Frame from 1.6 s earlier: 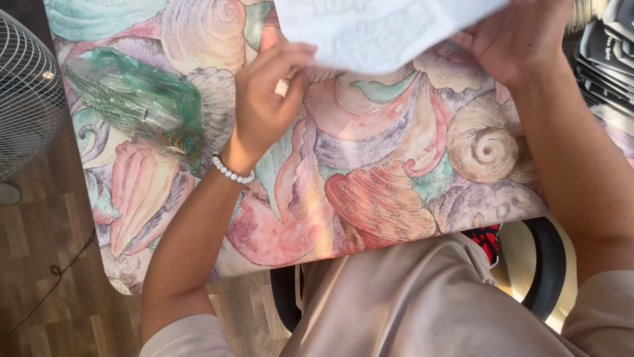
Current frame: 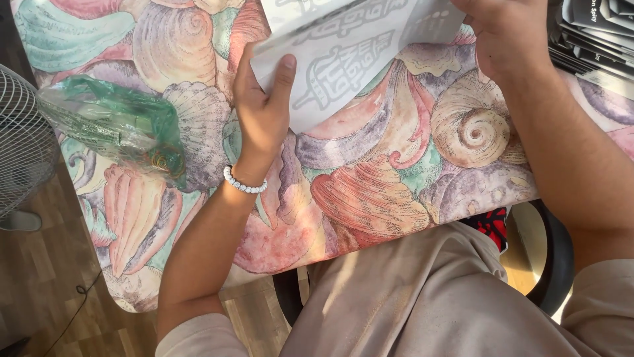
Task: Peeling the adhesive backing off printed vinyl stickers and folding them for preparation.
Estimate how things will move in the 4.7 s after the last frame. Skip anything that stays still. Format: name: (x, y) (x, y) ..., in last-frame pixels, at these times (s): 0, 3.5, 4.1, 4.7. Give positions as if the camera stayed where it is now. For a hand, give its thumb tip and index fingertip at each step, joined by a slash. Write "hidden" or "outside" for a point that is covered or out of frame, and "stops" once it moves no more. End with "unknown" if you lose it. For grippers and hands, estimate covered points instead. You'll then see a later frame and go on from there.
printed shawarma paper wrapper: (352, 48) (336, 40) (381, 132) (366, 146)
left hand: (288, 57)/(284, 48) (284, 64)/(290, 53) (305, 168)/(289, 126) (289, 84)/(297, 84)

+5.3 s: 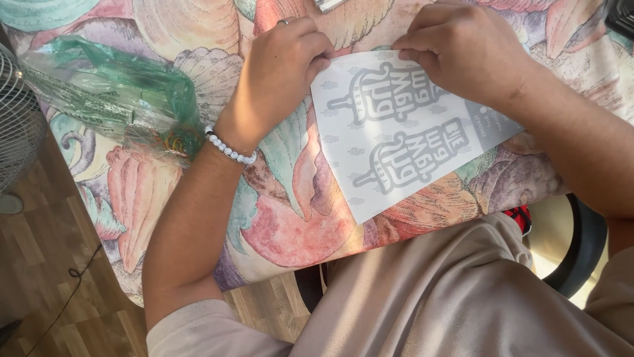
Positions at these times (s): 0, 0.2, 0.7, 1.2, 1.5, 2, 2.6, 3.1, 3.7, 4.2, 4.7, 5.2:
printed shawarma paper wrapper: (406, 127) (410, 126) (411, 129) (407, 130) (408, 132) (406, 131) (418, 129) (427, 123) (423, 125) (424, 126) (422, 124) (413, 126)
left hand: (325, 59)/(327, 59) (334, 54)/(325, 60) (331, 57)/(326, 66) (341, 59)/(335, 64) (332, 67)/(327, 75) (333, 64)/(326, 71) (347, 81)/(365, 55) (348, 89)/(367, 57) (341, 87)/(387, 56) (355, 86)/(401, 55) (353, 84)/(396, 56) (354, 78)/(382, 53)
right hand: (404, 49)/(396, 48) (415, 45)/(411, 47) (437, 52)/(402, 46) (435, 53)/(395, 62) (434, 54)/(373, 63) (425, 49)/(356, 60) (414, 53)/(354, 58) (511, 44)/(471, 49) (496, 62)/(463, 45) (497, 55)/(445, 49) (530, 56)/(506, 45) (425, 71)/(412, 57)

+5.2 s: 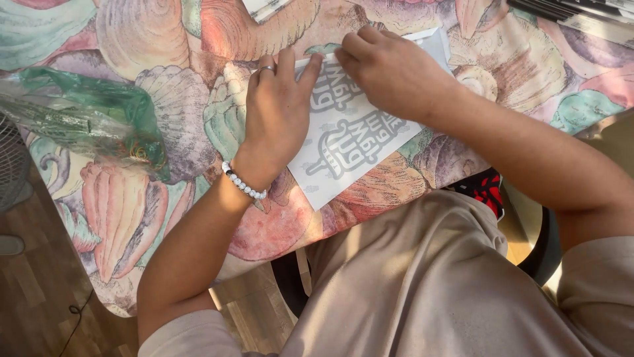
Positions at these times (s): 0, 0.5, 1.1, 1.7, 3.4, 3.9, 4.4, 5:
printed shawarma paper wrapper: (357, 117) (356, 112) (360, 112) (361, 111) (380, 67) (367, 87) (394, 77) (401, 72)
left hand: (295, 79)/(315, 54) (287, 81)/(313, 53) (293, 82)/(312, 58) (329, 78)/(315, 57) (296, 66)/(287, 51) (276, 83)/(280, 79) (308, 115)/(304, 110) (310, 150)/(321, 138)
right hand: (358, 66)/(346, 56) (410, 44)/(413, 53) (445, 39)/(439, 50) (439, 43)/(418, 38) (350, 25)/(358, 22) (339, 48)/(350, 29) (353, 152)/(343, 138) (357, 132)/(346, 125)

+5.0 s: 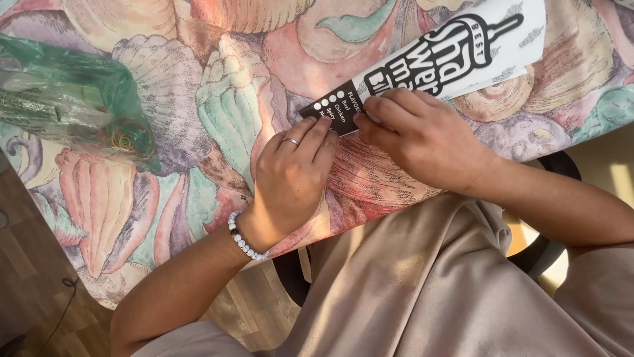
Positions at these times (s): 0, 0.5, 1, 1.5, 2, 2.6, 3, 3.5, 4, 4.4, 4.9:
printed shawarma paper wrapper: (431, 61) (418, 66) (418, 70) (415, 73) (416, 75) (414, 76) (418, 73) (417, 73) (418, 75) (414, 71) (407, 74)
left hand: (320, 149)/(333, 134) (322, 144)/(331, 135) (309, 144)/(325, 141) (317, 138)/(323, 150) (308, 144)/(322, 151) (304, 139)/(317, 146) (313, 139)/(346, 130) (324, 126)/(330, 141) (325, 126)/(335, 137) (324, 133)/(337, 130) (327, 129)/(344, 122)
right hand: (373, 127)/(361, 119) (370, 130)/(366, 124) (391, 120)/(383, 118) (413, 112)/(406, 111) (449, 101)/(442, 97) (466, 101)/(468, 92) (408, 113)/(416, 112) (452, 97)/(452, 89) (453, 99)/(454, 94) (387, 85)/(374, 74) (406, 47)/(421, 60)

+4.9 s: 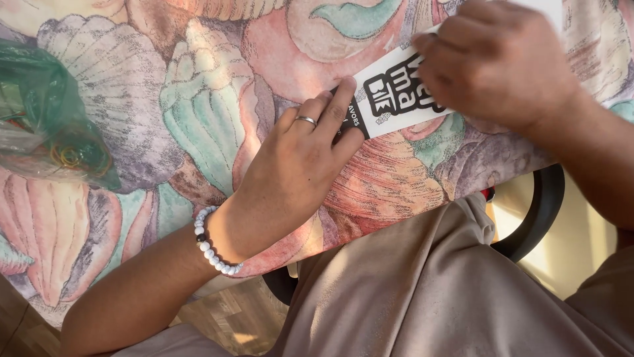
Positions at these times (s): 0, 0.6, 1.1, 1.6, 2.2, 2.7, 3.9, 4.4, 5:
printed shawarma paper wrapper: (421, 79) (434, 75) (430, 78) (436, 65) (425, 73) (423, 77) (426, 107) outside hidden
left hand: (328, 141)/(347, 133) (331, 148)/(393, 120) (308, 151)/(369, 118) (328, 151)/(370, 121) (336, 156)/(387, 121) (296, 155)/(325, 123) (312, 128)/(317, 120) outside outside
right hand: (419, 43)/(434, 59) (451, 94)/(469, 107) (524, 86)/(518, 97) (389, 78)/(366, 63) (455, 108)/(444, 96) (441, 90)/(395, 73) (567, 46)/(551, 52) outside outside

